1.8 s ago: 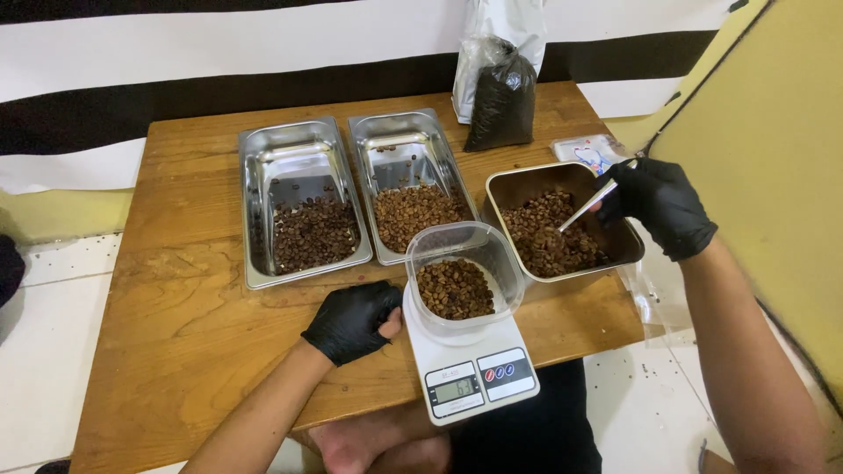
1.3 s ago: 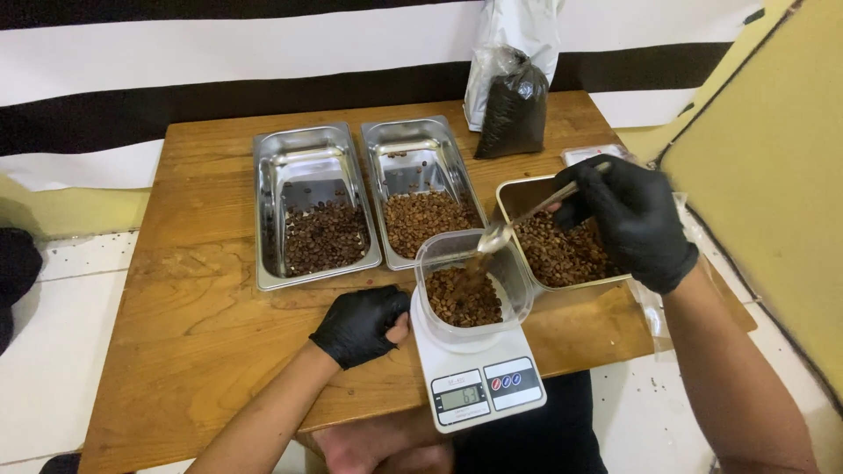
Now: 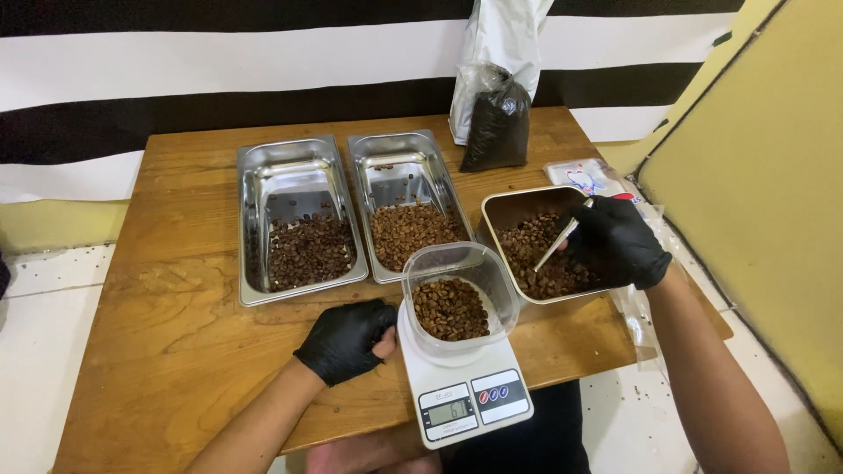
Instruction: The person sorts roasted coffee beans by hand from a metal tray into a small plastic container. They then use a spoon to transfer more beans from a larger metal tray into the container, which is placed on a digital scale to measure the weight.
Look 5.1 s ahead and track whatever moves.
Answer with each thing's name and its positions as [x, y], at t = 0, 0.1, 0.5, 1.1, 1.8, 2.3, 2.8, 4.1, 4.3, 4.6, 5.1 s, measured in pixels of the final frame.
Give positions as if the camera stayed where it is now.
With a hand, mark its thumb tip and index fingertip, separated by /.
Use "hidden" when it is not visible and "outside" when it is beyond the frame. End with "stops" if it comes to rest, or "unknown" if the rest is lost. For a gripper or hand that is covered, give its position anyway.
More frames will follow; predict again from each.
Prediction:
metal spoon: [553, 246] [556, 242] [582, 215] [565, 206] [553, 248] [564, 228] [533, 215] [567, 243] [575, 231] [585, 212] [572, 207]
right hand: [576, 213]/[569, 223] [584, 212]/[577, 214] [630, 174]/[610, 185] [599, 191]/[586, 188] [564, 213]/[568, 241] [602, 187]/[591, 199] [582, 179]/[573, 187] [600, 203]/[595, 218] [613, 195]/[603, 207] [628, 177]/[615, 187] [594, 190]/[589, 187]

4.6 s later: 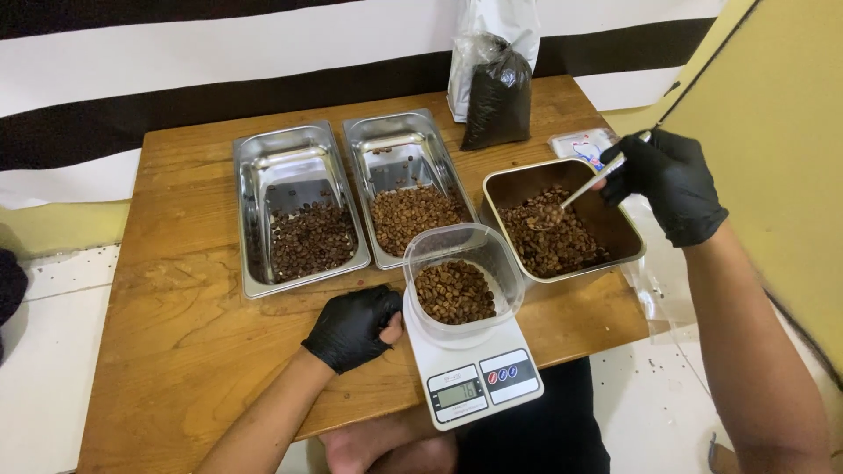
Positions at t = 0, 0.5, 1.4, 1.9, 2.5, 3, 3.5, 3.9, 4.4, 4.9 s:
metal spoon: [586, 186] [573, 180] [557, 225] [579, 190] [564, 200] [558, 238] [558, 226] [572, 213] [520, 206] [542, 220]
right hand: [630, 145]/[617, 158] [595, 161]/[590, 159] [577, 176]/[579, 203] [616, 142]/[602, 157] [587, 191]/[586, 180] [559, 210]/[559, 228] [582, 188]/[574, 203] [606, 169]/[599, 181] [562, 163]/[548, 178] [569, 211]/[572, 214]

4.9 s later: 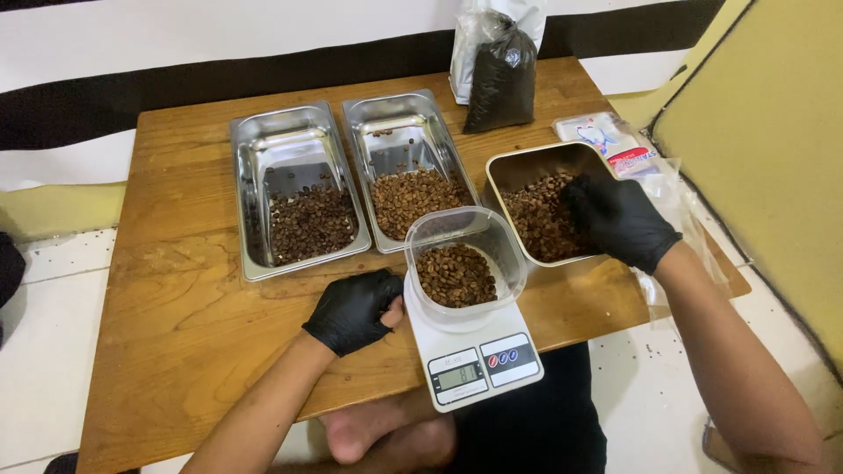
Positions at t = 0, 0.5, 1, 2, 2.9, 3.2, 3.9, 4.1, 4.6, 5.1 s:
metal spoon: [548, 204] [563, 216] [579, 188] [562, 210] [528, 196] [569, 158] [557, 209] [566, 205] [569, 182] [582, 180]
left hand: [410, 306]/[397, 304] [412, 306]/[393, 307] [400, 304]/[397, 299] [413, 300]/[393, 305] [408, 300]/[415, 300] [411, 305]/[399, 305] [409, 302]/[394, 303] [409, 301]/[395, 302] [400, 303]/[397, 298] [412, 303]/[393, 305]
right hand: [575, 196]/[578, 198] [588, 210]/[583, 189] [619, 143]/[603, 154] [570, 184]/[573, 210] [561, 149]/[545, 169] [607, 131]/[595, 140] [571, 173]/[564, 184] [593, 163]/[585, 170] [607, 130]/[590, 145] [591, 149]/[589, 153]

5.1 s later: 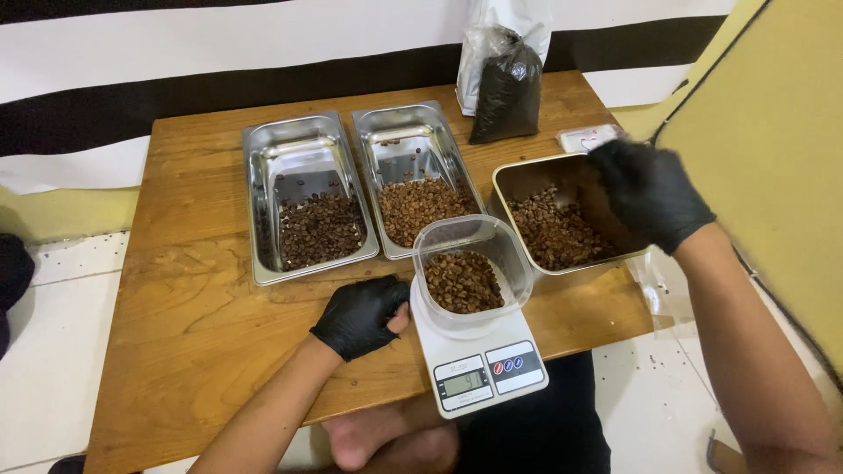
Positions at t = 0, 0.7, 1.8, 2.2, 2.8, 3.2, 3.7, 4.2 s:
metal spoon: [582, 188] [570, 223] [564, 200] [566, 220] [580, 204] [558, 198] [559, 211] [560, 222]
right hand: [591, 158]/[589, 162] [595, 183]/[586, 201] [594, 171]/[592, 173] [573, 201]/[573, 223] [616, 161]/[605, 172] [600, 150]/[582, 162] [566, 193]/[564, 191] [581, 181]/[573, 196]

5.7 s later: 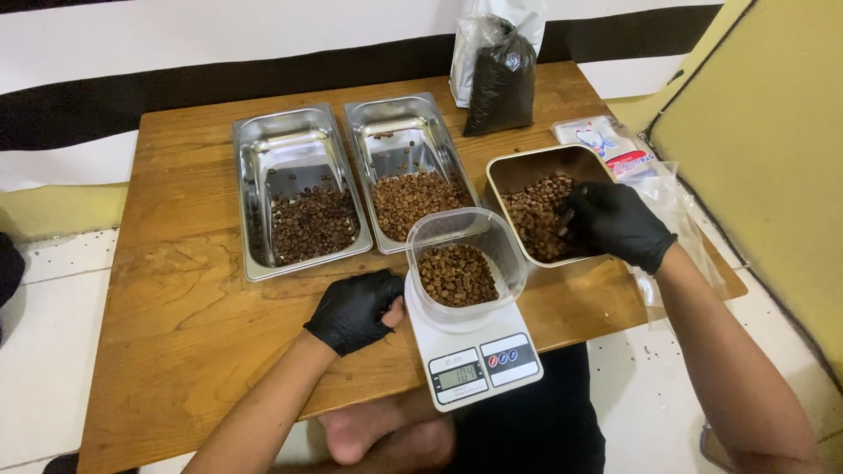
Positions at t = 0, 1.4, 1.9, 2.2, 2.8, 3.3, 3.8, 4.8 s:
metal spoon: [568, 221] [581, 164] [547, 212] [552, 208] [577, 175] [569, 152] [570, 170] [572, 197]
right hand: [569, 197]/[570, 219] [610, 132]/[598, 143] [550, 182]/[540, 203] [558, 178]/[555, 193] [617, 127]/[604, 139] [609, 137]/[594, 136] [567, 190]/[574, 201] [613, 149]/[600, 160]

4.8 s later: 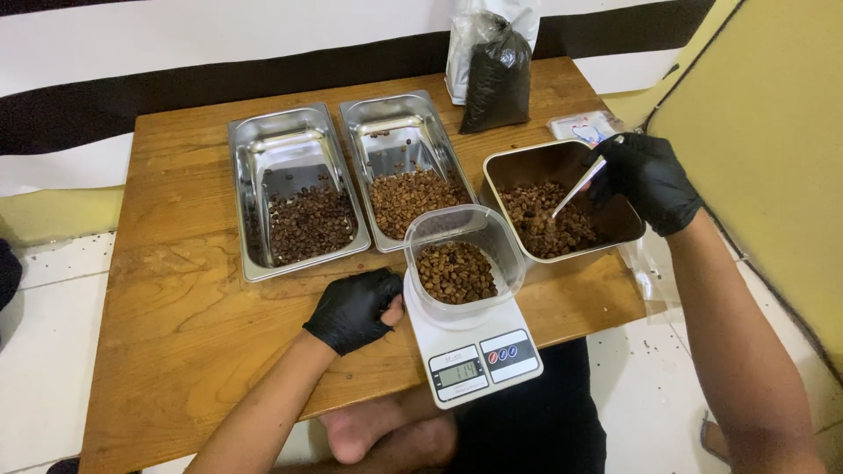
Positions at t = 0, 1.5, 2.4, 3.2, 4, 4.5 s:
metal spoon: [570, 195] [556, 207] [578, 174] hidden [574, 197] [554, 189]
right hand: [611, 147]/[599, 158] [569, 181]/[568, 207] [620, 128]/[604, 142] [568, 195]/[569, 209] [617, 156]/[607, 168] [598, 143]/[582, 153]

